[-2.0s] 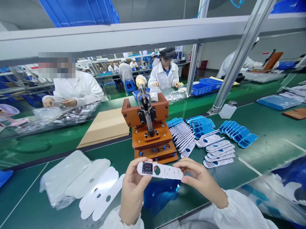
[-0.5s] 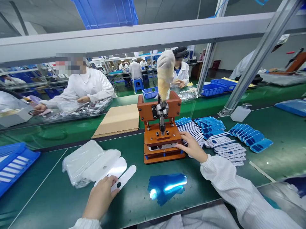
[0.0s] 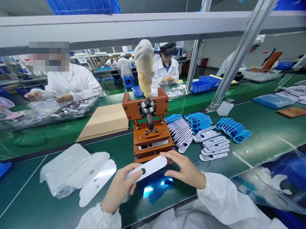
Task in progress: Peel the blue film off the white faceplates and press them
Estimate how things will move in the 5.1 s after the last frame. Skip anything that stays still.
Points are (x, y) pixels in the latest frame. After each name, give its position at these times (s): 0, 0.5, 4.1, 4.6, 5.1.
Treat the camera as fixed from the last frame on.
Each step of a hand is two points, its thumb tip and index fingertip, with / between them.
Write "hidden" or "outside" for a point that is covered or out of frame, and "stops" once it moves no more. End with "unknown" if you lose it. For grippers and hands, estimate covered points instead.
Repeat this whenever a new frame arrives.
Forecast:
white faceplate with black display grid: hidden hidden (207, 151) (208, 151) (194, 150)
white oval cover with round hole: (147, 169) (161, 148) hidden (100, 107) (100, 107)
left hand: (143, 169)/(143, 169) (131, 152)/(132, 148) unknown
right hand: (166, 172)/(161, 155) (173, 149)/(171, 142) (213, 145)/(204, 139) (206, 140)/(201, 138) (191, 141)/(189, 137)

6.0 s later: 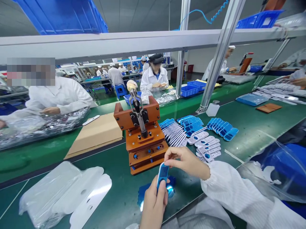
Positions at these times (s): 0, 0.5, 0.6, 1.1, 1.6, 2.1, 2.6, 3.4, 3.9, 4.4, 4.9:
white faceplate with black display grid: (162, 179) (160, 187) (160, 187) (142, 186) (95, 194) (147, 180) (156, 153) (149, 154) (149, 153) (149, 153) hidden
white oval cover with round hole: (91, 200) (91, 200) (91, 200) (91, 200) (91, 200) (91, 200) (91, 199) (91, 198) (88, 198) (150, 177) (150, 155)
blue protective film: (163, 179) (160, 187) (160, 187) (147, 194) (159, 189) hidden hidden hidden hidden hidden hidden
left hand: (166, 178)/(169, 180) (155, 175)/(168, 183) (155, 175)/(170, 182) (136, 178)/(145, 174) (85, 194)/(93, 187) (149, 180)/(142, 174) (112, 97)/(117, 92) (97, 207)/(93, 202) (96, 195)/(91, 201) (155, 172)/(155, 178) (130, 162)/(128, 155)
right hand: (164, 164)/(166, 164) (165, 161)/(164, 165) (165, 162)/(164, 165) (159, 197)/(159, 204) (171, 177)/(173, 182) (167, 187)/(163, 173) (169, 154)/(167, 149) (160, 150)/(158, 144) (171, 148)/(169, 145) (163, 176)/(158, 163) (161, 152)/(159, 145)

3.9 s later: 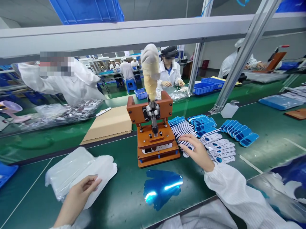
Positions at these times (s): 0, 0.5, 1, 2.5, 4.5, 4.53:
white faceplate with black display grid: hidden hidden hidden hidden (203, 159) (193, 164)
white oval cover with round hole: (99, 181) (158, 172) (158, 149) (116, 123) stops
left hand: (106, 180)/(101, 184) (163, 167)/(162, 172) (138, 154)/(137, 147) (134, 157)/(134, 150) unknown
right hand: (181, 146)/(178, 142) (170, 172)/(166, 159) (169, 149)/(168, 141) (179, 103)/(175, 96) (206, 165)/(200, 156) (199, 171)/(191, 161)

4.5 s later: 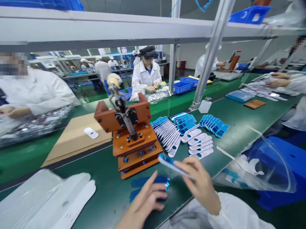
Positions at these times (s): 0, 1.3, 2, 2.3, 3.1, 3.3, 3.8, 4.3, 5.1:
white faceplate with black display grid: (177, 168) (150, 218) (138, 200) (75, 204) (151, 159) (140, 156) (138, 160) stops
white oval cover with round hole: (76, 206) (76, 206) (76, 206) (76, 206) (76, 206) (76, 206) (76, 206) (72, 209) (149, 160)
blue protective film: (176, 165) (152, 214) (145, 205) (151, 193) hidden hidden hidden hidden hidden
left hand: (155, 189)/(158, 178) (151, 184)/(163, 202) (128, 180)/(140, 175) (46, 211)/(68, 192) (94, 142)/(89, 130) (106, 79)/(115, 77) (85, 190)/(85, 181) (81, 213)/(72, 209) (123, 166)/(125, 170)
right hand: (183, 174)/(175, 165) (155, 177)/(159, 181) (156, 195)/(158, 205) (170, 184)/(170, 190) (164, 159)/(161, 152) (154, 153)/(151, 147) (151, 153)/(147, 145) (159, 151)/(157, 143) (162, 160)/(159, 152)

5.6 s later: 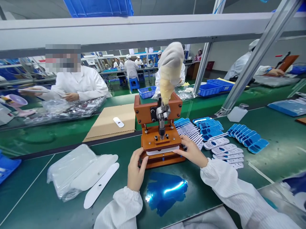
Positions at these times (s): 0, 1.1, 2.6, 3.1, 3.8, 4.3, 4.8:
white faceplate with black display grid: hidden hidden (222, 150) (181, 179) (177, 194) (176, 194) (175, 195)
white oval cover with round hole: (163, 151) (123, 122) stops
press lever with padded handle: (170, 69) (168, 82) (157, 75) stops
blue protective film: hidden hidden hidden (179, 180) (175, 194) (174, 194) (172, 195)
left hand: (146, 157)/(146, 149) (135, 158)/(138, 155) unknown
right hand: (174, 149)/(172, 142) (169, 94)/(153, 94) (226, 150)/(224, 151) (186, 163)/(184, 162) (178, 157)/(174, 165) (177, 167)/(180, 169) (180, 166)/(180, 171)

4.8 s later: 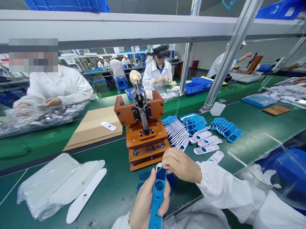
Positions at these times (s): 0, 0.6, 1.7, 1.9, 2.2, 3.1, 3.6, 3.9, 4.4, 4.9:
white faceplate with black display grid: (158, 195) (133, 181) (156, 149) (150, 151) (149, 152) (148, 151) (148, 151) (148, 151) hidden hidden
white oval cover with round hole: (87, 195) (87, 195) (87, 195) (87, 195) (87, 195) (91, 193) (154, 174) (153, 152) (147, 152) (148, 152)
press lever with padded handle: (135, 77) (135, 77) (134, 78) (136, 63) stops
blue protective film: (158, 195) (146, 190) hidden hidden hidden hidden hidden hidden hidden hidden
left hand: (157, 167)/(169, 194) (117, 169)/(126, 162) (126, 75)/(131, 72) (143, 80)/(132, 36) (99, 167)/(98, 161) (103, 188)/(101, 191) (158, 171)/(153, 177) (125, 157)/(127, 157) (132, 160)/(131, 153) (133, 162)/(135, 155)
right hand: (165, 165)/(165, 169) (162, 200)/(164, 211) (166, 151)/(164, 145) (159, 149)/(156, 142) (157, 149)/(155, 141) (176, 158)/(172, 151) (168, 170)/(163, 158) (167, 151)/(166, 144) (161, 149)/(159, 142) (167, 151)/(163, 148)

